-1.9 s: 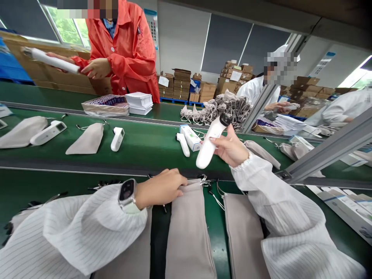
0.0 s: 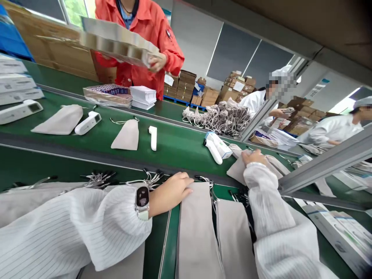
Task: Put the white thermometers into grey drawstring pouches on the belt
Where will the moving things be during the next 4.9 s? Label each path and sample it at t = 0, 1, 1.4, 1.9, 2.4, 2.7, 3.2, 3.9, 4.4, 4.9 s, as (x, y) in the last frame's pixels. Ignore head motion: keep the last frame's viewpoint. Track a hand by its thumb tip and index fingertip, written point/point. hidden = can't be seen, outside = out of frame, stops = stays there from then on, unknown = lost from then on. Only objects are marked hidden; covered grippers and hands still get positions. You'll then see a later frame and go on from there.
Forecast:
white thermometer: (213, 151) (208, 159) (215, 159) (230, 153) (238, 147) (235, 147) (226, 152) (220, 158) stops
grey drawstring pouch: (239, 168) (271, 169) (271, 169) (271, 169) (271, 169) (271, 169) (271, 169) hidden hidden hidden
left hand: (193, 190)/(197, 183) (204, 193)/(203, 149) (209, 182)/(210, 180) (201, 189)/(203, 175) (186, 185)/(192, 185) (189, 187)/(189, 187) (189, 188)/(188, 191) (205, 196)/(197, 196) (191, 200)/(194, 197) (204, 203)/(192, 203)
right hand: (245, 150)/(250, 145) (215, 139)/(207, 140) (217, 139)/(221, 134) (230, 134)/(238, 131) (240, 130)/(249, 131) (237, 132)/(247, 132) (227, 134)/(236, 136) (231, 131)/(226, 134) (229, 135)/(225, 134) (239, 134)/(228, 134)

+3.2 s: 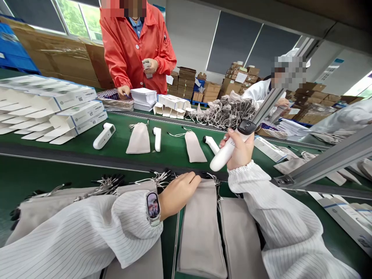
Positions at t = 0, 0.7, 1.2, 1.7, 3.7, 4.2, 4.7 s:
white thermometer: (231, 147) (225, 155) (224, 155) (224, 157) hidden hidden hidden
white thermometer: (212, 144) (212, 144) (212, 144) (212, 144) hidden hidden (213, 154)
grey drawstring pouch: (201, 229) (207, 230) (207, 232) (209, 228) (294, 151) stops
grey drawstring pouch: hidden hidden hidden hidden (196, 226) (202, 225) (204, 190)
left hand: (196, 187)/(195, 189) (212, 194)/(205, 195) (199, 199)/(201, 195) (213, 202)/(200, 202) (191, 194)/(188, 190) (208, 194)/(201, 201) (205, 172)/(202, 182)
right hand: (231, 129)/(241, 130) (235, 125)/(230, 129) (233, 130)/(229, 129) (244, 128)/(232, 129) unknown

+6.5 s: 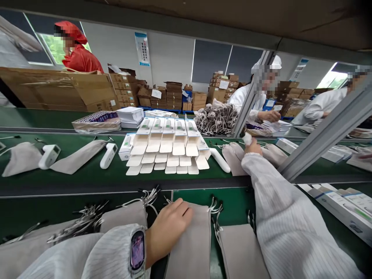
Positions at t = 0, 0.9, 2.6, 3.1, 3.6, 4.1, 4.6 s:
white thermometer: (220, 160) (224, 130) hidden hidden hidden hidden hidden
white thermometer: (248, 141) (228, 134) hidden (120, 199) (120, 199) (128, 194) (126, 175)
grey drawstring pouch: (191, 244) (127, 258) hidden (62, 227) (80, 176) hidden hidden
left hand: (180, 213)/(189, 220) (139, 222)/(137, 228) unknown
right hand: (245, 145)/(249, 141) (212, 135)/(218, 131) unknown

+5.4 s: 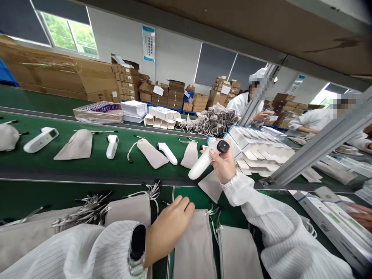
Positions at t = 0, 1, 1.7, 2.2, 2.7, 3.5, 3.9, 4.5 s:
white thermometer: (167, 153) (167, 153) (167, 153) (167, 153) (167, 153) (232, 136) (206, 156) hidden
white thermometer: (186, 151) (186, 151) (186, 151) (186, 151) (241, 151) (231, 146) (212, 157) (196, 175)
grey drawstring pouch: (194, 245) (196, 231) (207, 203) (231, 156) (231, 156) hidden hidden hidden
grey drawstring pouch: hidden hidden (192, 227) (192, 227) (192, 227) (190, 224) (192, 214) (177, 215)
left hand: (177, 216)/(189, 219) (195, 196)/(189, 203) (188, 182)/(178, 195) (191, 207)/(198, 198) (183, 201)/(187, 207) (194, 197)/(191, 204) (190, 182)/(189, 191) (185, 181)/(186, 187)
right hand: (211, 150)/(219, 141) (213, 150)/(217, 142) (213, 152)/(207, 157) (242, 145)/(253, 130) (237, 147)/(237, 144) (234, 133)/(225, 135) (206, 153)/(205, 153) (191, 177)/(185, 187)

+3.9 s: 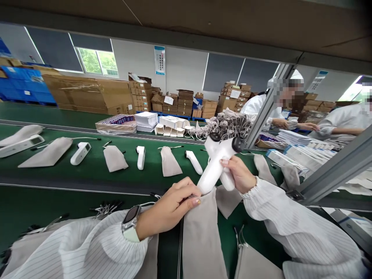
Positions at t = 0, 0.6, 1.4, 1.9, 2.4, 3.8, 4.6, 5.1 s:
white thermometer: (223, 170) (205, 191) (259, 178) (277, 216) stops
grey drawstring pouch: (202, 235) (187, 235) (192, 237) (230, 230) (256, 162) (308, 172) stops
grey drawstring pouch: hidden hidden (228, 270) (228, 270) (228, 270) (184, 249) (187, 243) (211, 202)
grey drawstring pouch: hidden hidden hidden hidden (138, 221) (138, 221) (139, 232) (140, 239)
left hand: (199, 196)/(200, 206) (194, 194)/(196, 201) (181, 179)/(177, 196) (217, 247)/(222, 278) (210, 250)/(210, 253) (203, 204)/(198, 216) (189, 190)/(183, 200) (184, 213)/(190, 197)
right hand: (217, 163)/(215, 163) (201, 190)/(195, 201) (253, 191)/(246, 184) (212, 268)/(207, 196) (245, 161)/(247, 151) (204, 216)/(191, 200) (204, 186)/(218, 207) (210, 170)/(215, 147)

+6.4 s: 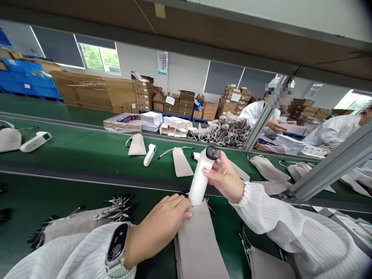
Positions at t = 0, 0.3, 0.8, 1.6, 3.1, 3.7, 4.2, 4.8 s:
white thermometer: (196, 157) (196, 157) (196, 157) (227, 157) hidden hidden hidden hidden
white thermometer: (150, 155) (150, 155) (150, 155) (150, 155) (150, 155) (203, 157) hidden hidden
grey drawstring pouch: (199, 242) (181, 242) (207, 242) hidden hidden hidden hidden hidden
grey drawstring pouch: hidden (206, 256) (206, 256) (215, 235) (229, 167) (257, 168) stops
grey drawstring pouch: hidden hidden hidden hidden (210, 233) (210, 236) (183, 240) (232, 178)
left hand: (190, 210)/(189, 218) (188, 194)/(188, 201) (208, 192)/(209, 197) (192, 206)/(194, 207) (188, 200)/(189, 199) (195, 204)/(190, 213) (189, 188)/(187, 190) (191, 192)/(189, 184)
right hand: (205, 169)/(209, 154) (193, 186)/(191, 205) (204, 210)/(198, 186) (223, 156)/(226, 149) (225, 150)/(228, 147) (203, 153)/(212, 138) (199, 182)/(197, 201) (216, 163)/(220, 154)

